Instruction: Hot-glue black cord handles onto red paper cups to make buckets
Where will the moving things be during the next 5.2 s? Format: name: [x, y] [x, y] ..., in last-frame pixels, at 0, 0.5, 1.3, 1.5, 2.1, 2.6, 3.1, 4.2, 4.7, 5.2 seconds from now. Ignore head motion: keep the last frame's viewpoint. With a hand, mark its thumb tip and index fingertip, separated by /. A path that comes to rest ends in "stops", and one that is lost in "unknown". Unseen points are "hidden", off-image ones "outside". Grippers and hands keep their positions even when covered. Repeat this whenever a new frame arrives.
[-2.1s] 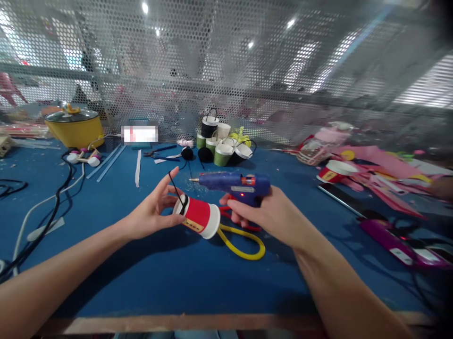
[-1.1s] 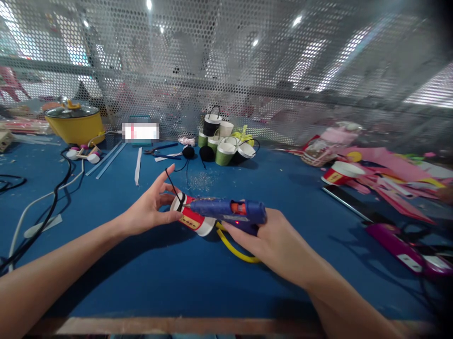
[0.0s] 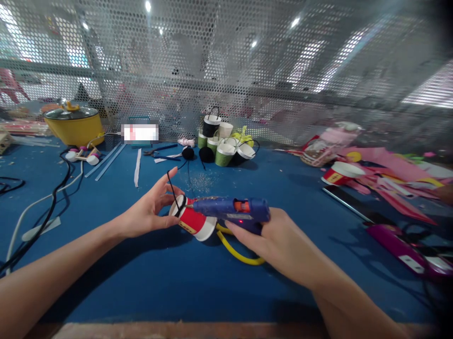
blue hot glue gun: [234, 210] [233, 214] [233, 207] [232, 205] [234, 175] [215, 182] hidden [221, 184] stops
black cord: [173, 189] [173, 190] [173, 190] [173, 190] [173, 189] [173, 189] [182, 183] [190, 185] stops
left hand: [181, 220]/[178, 167] [182, 221]/[178, 167] [182, 221]/[178, 167] [182, 221]/[178, 167] [181, 221]/[176, 167] [182, 221]/[176, 168] [182, 223]/[178, 169] [183, 225]/[186, 176] [181, 214]/[182, 206] [180, 211]/[178, 214]
right hand: [227, 219]/[232, 230] [226, 222]/[227, 229] [227, 216]/[226, 222] [225, 214]/[226, 220] [229, 185]/[238, 194] [211, 179]/[216, 184] [183, 195]/[190, 201] [189, 192]/[196, 202] [193, 188]/[196, 197] [193, 190]/[197, 198]

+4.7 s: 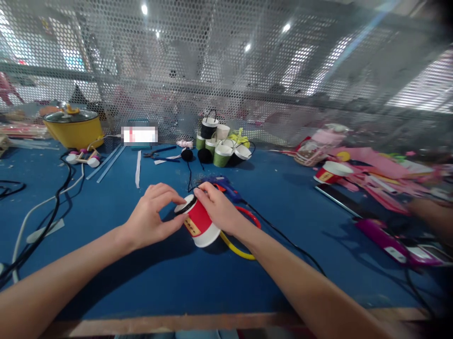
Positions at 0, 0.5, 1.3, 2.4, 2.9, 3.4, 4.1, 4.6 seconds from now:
left hand: [184, 213]/[185, 206] [183, 211]/[181, 213] [161, 176]/[162, 185] [165, 181]/[169, 193] [189, 217]/[181, 201] [174, 189]/[163, 196] [173, 188]/[167, 197] [170, 186]/[165, 197]

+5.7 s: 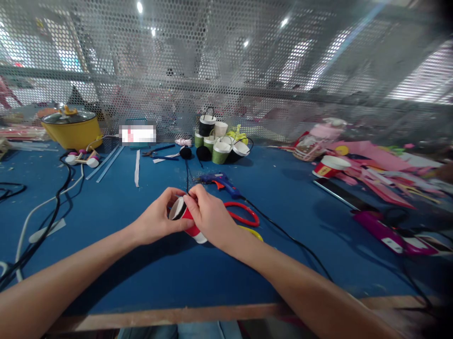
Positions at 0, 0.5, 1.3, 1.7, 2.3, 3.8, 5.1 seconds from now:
red paper cup: [188, 218] [195, 227] [204, 227] [204, 228] [198, 215] stops
blue hot glue gun: [219, 180] [219, 180] [219, 178] [218, 177] [234, 182] [229, 210] [230, 203]
black cord: [188, 184] [185, 185] [192, 192] [191, 192] [184, 186] stops
left hand: [194, 221]/[186, 198] [196, 226]/[189, 207] [195, 226]/[197, 198] [194, 230]/[198, 193] [189, 218]/[191, 184] [186, 215]/[186, 182] [183, 220]/[188, 181]
right hand: [187, 196]/[188, 201] [184, 195]/[188, 200] [225, 180]/[225, 182] [225, 185]/[225, 181] [227, 197]/[228, 202] [221, 219]/[225, 225] [222, 212]/[221, 217]

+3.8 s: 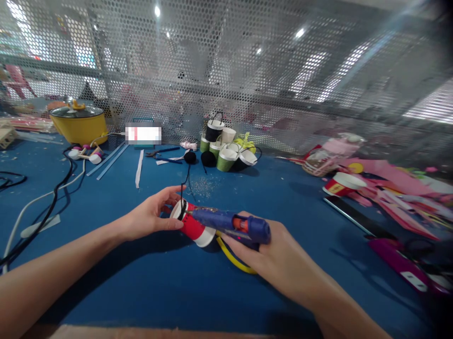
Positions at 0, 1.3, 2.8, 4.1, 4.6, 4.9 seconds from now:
blue hot glue gun: [232, 225] [233, 218] [231, 231] [224, 183] [222, 192] [222, 192]
black cord: [182, 195] [183, 195] [185, 194] [184, 192] [184, 196] [191, 200]
left hand: [184, 224]/[187, 188] [181, 230]/[189, 188] [183, 228]/[188, 187] [182, 229]/[185, 177] stops
right hand: [222, 234]/[226, 241] [223, 227]/[221, 231] [224, 240]/[221, 243] [223, 185]/[228, 198] [179, 195]/[181, 204] [189, 195]/[194, 197]

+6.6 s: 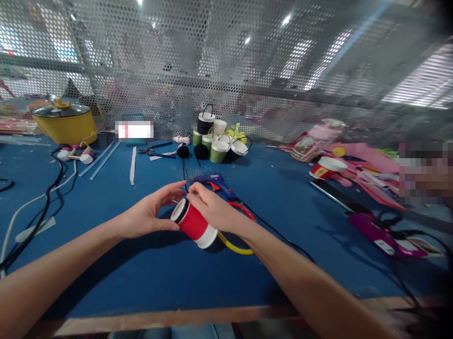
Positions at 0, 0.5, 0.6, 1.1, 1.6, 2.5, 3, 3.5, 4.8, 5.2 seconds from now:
red paper cup: [195, 223] [193, 221] [192, 221] [187, 218] [193, 215] [198, 226] [205, 256] [195, 265] [200, 230] [200, 227]
black cord: [186, 186] [187, 185] [185, 185] [181, 183] [181, 183] [189, 178] [197, 191] [186, 213] [173, 203] [170, 211]
black ball of cord: [183, 151] [183, 151] [183, 151] [183, 151] [183, 151] [178, 141] [187, 143] stops
left hand: [180, 228]/[188, 182] [183, 217]/[184, 190] [184, 214]/[184, 191] [180, 210]/[183, 197] [182, 210]/[178, 184] [185, 221]/[190, 193] [191, 245]/[204, 206] [173, 245]/[204, 215] [187, 228]/[185, 182] [190, 222]/[191, 197]
right hand: [188, 193]/[192, 200] [189, 194]/[191, 199] [189, 196]/[190, 200] [183, 200]/[183, 203] [183, 169]/[182, 165] [167, 130]/[162, 126] [195, 167]/[197, 174] [180, 179]/[184, 211] [179, 209]/[183, 216] [160, 195]/[160, 199]

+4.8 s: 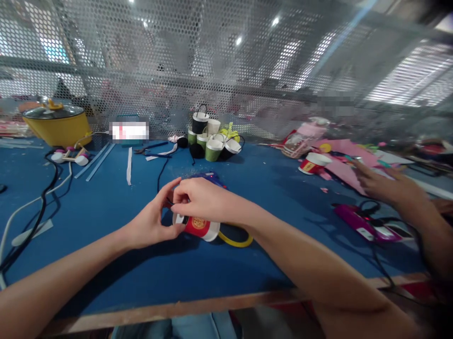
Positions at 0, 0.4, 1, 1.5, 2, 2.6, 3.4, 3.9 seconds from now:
red paper cup: [197, 225] [197, 222] [198, 221] [201, 226] [204, 231] [200, 220] [193, 216] [192, 215]
blue hot glue gun: [209, 178] [209, 178] [209, 178] hidden hidden [211, 179] [227, 190] [223, 199]
black cord: [171, 201] [168, 208] [186, 193] [186, 192] [166, 207] [167, 206] [164, 197] [162, 196]
left hand: [184, 224]/[182, 180] [188, 218]/[188, 194] [187, 221]/[182, 181] [187, 227]/[187, 194] [188, 232]/[191, 193] [185, 222]/[175, 175] [179, 215]/[172, 171] [178, 214]/[170, 170]
right hand: [176, 206]/[180, 212] [158, 193]/[158, 197] [208, 181]/[208, 189] [180, 160]/[175, 178] [137, 186]/[144, 195] [218, 186]/[222, 187] [220, 204]/[219, 204] [216, 210]/[217, 214]

